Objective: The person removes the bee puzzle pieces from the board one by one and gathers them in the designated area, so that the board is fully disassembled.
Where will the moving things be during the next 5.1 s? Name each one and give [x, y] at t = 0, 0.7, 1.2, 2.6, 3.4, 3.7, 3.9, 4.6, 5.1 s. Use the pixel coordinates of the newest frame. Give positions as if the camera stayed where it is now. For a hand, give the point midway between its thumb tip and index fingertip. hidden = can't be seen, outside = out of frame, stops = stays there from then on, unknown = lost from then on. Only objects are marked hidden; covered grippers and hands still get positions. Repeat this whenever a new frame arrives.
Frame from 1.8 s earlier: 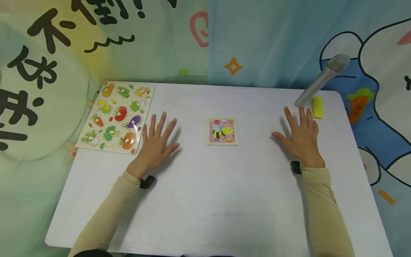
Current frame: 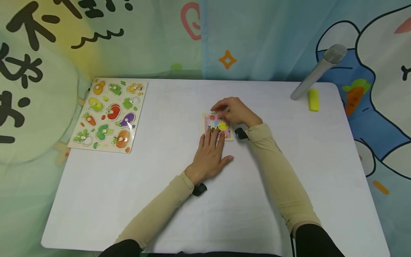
pink corner puzzle piece with red mark: [209, 119] [209, 118] [210, 118] [209, 118] [208, 118] [208, 117] [211, 114] [230, 106] [251, 106]
right hand: [220, 113] [214, 119] [214, 120] [214, 120] [214, 118] [214, 117] [217, 114] [236, 107] [257, 107]

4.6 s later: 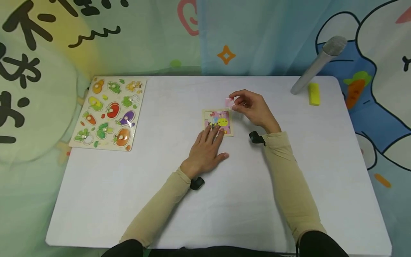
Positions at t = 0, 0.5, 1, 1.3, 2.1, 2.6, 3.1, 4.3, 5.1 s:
pink corner puzzle piece with red mark: [229, 102] [251, 102] [253, 105] [250, 108] [244, 109] [245, 110] [245, 110] hidden hidden
right hand: [235, 103] [256, 102] [259, 105] [256, 107] [250, 109] [250, 110] [251, 110] [226, 114] [225, 115]

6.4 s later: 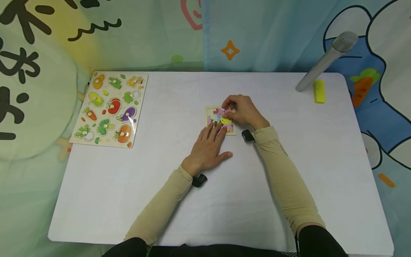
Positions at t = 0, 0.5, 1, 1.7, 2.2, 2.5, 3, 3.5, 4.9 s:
pink edge puzzle piece with red patch: [219, 111] [219, 111] [219, 111] [230, 105] [249, 100] [260, 100] [263, 106] stops
right hand: [228, 113] [227, 112] [226, 112] [237, 106] [256, 101] [266, 101] [270, 106] stops

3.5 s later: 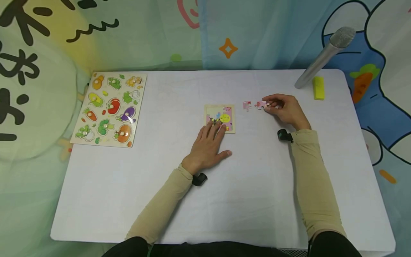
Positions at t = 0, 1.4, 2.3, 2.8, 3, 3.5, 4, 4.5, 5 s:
right hand: [268, 105] [266, 105] [241, 107] [235, 111] stops

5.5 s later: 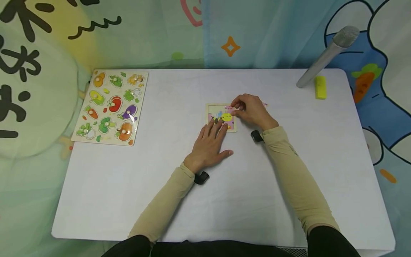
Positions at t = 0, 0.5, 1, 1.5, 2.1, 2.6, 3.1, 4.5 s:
pink corner puzzle piece with yellow tab: [229, 109] [229, 109] [228, 109] [228, 109] [234, 108] [263, 99] [277, 101] [275, 105]
right hand: [236, 110] [236, 110] [235, 110] [234, 110] [241, 108] [269, 101] [284, 102] [280, 106]

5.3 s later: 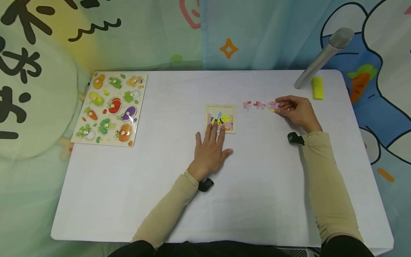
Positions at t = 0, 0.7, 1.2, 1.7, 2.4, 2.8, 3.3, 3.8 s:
right hand: [280, 106] [256, 101] [229, 109] [221, 116] stops

